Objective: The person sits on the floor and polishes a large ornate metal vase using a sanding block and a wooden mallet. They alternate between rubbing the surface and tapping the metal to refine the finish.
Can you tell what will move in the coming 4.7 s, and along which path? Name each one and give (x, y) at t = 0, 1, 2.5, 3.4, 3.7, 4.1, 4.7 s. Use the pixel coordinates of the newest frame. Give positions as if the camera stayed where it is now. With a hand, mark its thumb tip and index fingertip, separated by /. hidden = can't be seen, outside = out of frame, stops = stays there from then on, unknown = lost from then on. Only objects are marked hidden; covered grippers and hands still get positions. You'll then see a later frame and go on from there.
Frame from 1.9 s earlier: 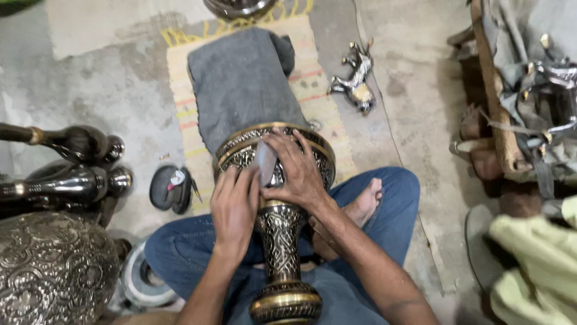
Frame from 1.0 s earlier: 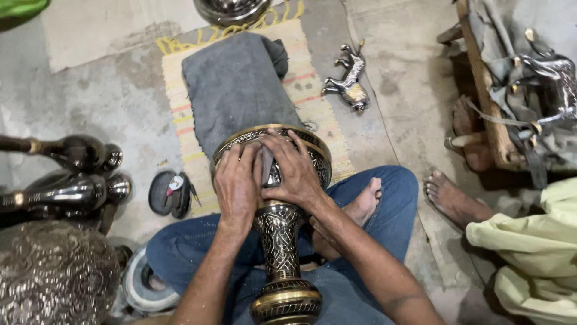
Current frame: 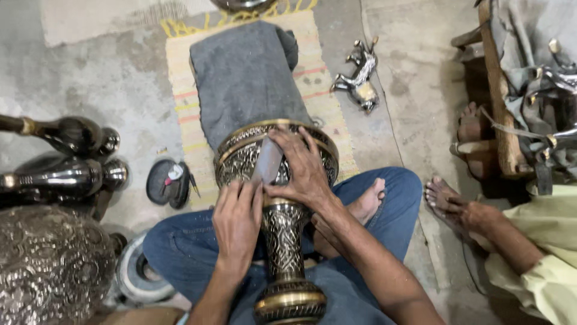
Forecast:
left hand: (260, 183)/(255, 173) (262, 170)/(259, 161) (262, 159)/(256, 149) (260, 169)/(259, 154) stops

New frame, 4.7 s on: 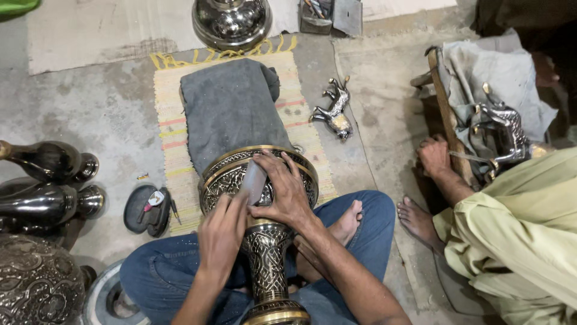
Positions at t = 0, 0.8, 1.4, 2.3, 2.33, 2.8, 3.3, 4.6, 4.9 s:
left hand: (246, 197)/(245, 186) (246, 192)/(245, 180) (243, 213)/(241, 200) (243, 204)/(241, 193) (244, 200)/(243, 189) (247, 193)/(245, 182) (249, 190)/(246, 179) (247, 197)/(245, 183) (248, 191)/(246, 180)

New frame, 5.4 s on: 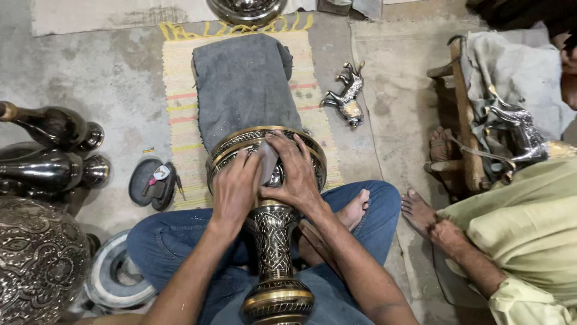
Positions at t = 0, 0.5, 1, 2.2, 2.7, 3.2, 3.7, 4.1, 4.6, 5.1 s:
left hand: (257, 172)/(255, 161) (255, 175)/(254, 163) (255, 175)/(254, 164) (253, 183)/(251, 171) (257, 172)/(254, 163) (257, 171)/(256, 159) (253, 179)/(251, 167) (252, 179)/(251, 166) (254, 183)/(251, 171) (247, 194)/(245, 183)

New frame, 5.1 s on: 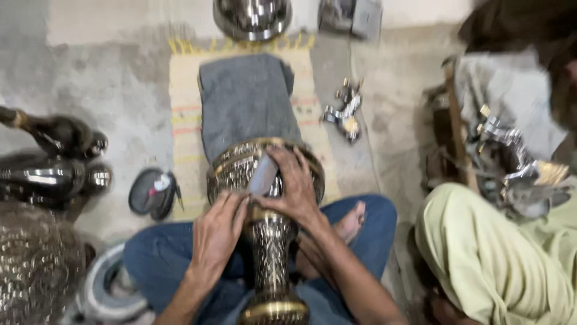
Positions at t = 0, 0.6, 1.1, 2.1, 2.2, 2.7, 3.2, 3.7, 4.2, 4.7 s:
gray sanding block: (262, 175) (202, 205) stops
wooden mallet stick: hidden hidden (328, 268) (339, 224) (335, 217) (316, 178) (311, 161) (312, 156) (316, 152) (315, 159)
small metal punch: hidden hidden hidden (246, 199) (252, 194) (259, 192) stops
left hand: (245, 208)/(243, 198) (214, 208)/(186, 201) (190, 192)/(184, 192) (261, 196)/(254, 188) (261, 196)/(255, 184) (268, 197)/(261, 184) stops
right hand: (252, 198)/(272, 147) (258, 238)/(272, 185) (318, 209)/(330, 191) (329, 238)/(337, 221) (325, 232)/(336, 212) (325, 194)/(322, 165) (319, 171)/(309, 147) (313, 162)/(304, 145) (313, 157)/(311, 143) (320, 164)/(316, 149)

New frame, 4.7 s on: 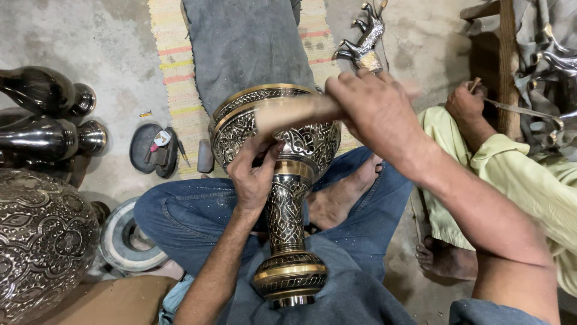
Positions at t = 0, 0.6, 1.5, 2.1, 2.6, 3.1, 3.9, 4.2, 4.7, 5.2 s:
wooden mallet stick: (335, 106) (344, 112) (343, 114) (370, 205) (364, 210) (357, 215) (325, 111) (332, 85) (334, 93) (329, 94)
small metal punch: hidden hidden hidden hidden hidden (179, 127) (266, 136) (267, 134) (265, 139) (266, 130)
left hand: (277, 147)/(270, 135) (277, 148)/(270, 133) (280, 149)/(271, 136) (188, 138)/(176, 137) (206, 145)/(191, 145) (189, 124)/(187, 119) (276, 144)/(268, 128) (276, 142)/(270, 129) (272, 141)/(266, 127) (270, 141)/(267, 127)
right hand: (340, 111)/(337, 92) (342, 114)/(341, 99) (342, 113)/(340, 96) (354, 211)/(373, 200) (330, 176)/(312, 154) (355, 154)/(364, 127) (329, 133)/(327, 93) (321, 95)/(313, 69) (328, 99)/(322, 79) (327, 106)/(323, 85)

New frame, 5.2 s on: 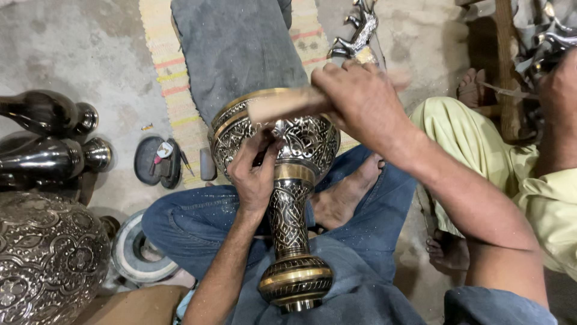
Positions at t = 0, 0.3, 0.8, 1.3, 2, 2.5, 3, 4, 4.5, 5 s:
wooden mallet stick: (327, 97) (335, 100) (320, 96) (330, 94) (321, 78) (334, 98) (321, 89) (338, 99) (342, 79) (347, 104)
small metal punch: (268, 135) (266, 145) (267, 131) (263, 133) (267, 126) (266, 130) (269, 125) (275, 118) (281, 113) (280, 120)
left hand: (273, 146)/(269, 132) (276, 145)/(272, 139) (274, 144)/(271, 136) (275, 141)/(265, 127) (276, 136)/(267, 121) (273, 136)/(267, 120) (275, 134)/(271, 123) (281, 130)/(273, 110) (286, 128)/(280, 107) (285, 130)/(281, 106)
right hand: (328, 106)/(323, 86) (329, 104)/(324, 86) (328, 109)/(324, 86) (330, 104)/(331, 84) (327, 94)/(328, 73) (327, 103)/(328, 81) (323, 104)/(329, 83) (327, 110)/(330, 90) (334, 99)/(342, 81) (338, 110)/(346, 93)

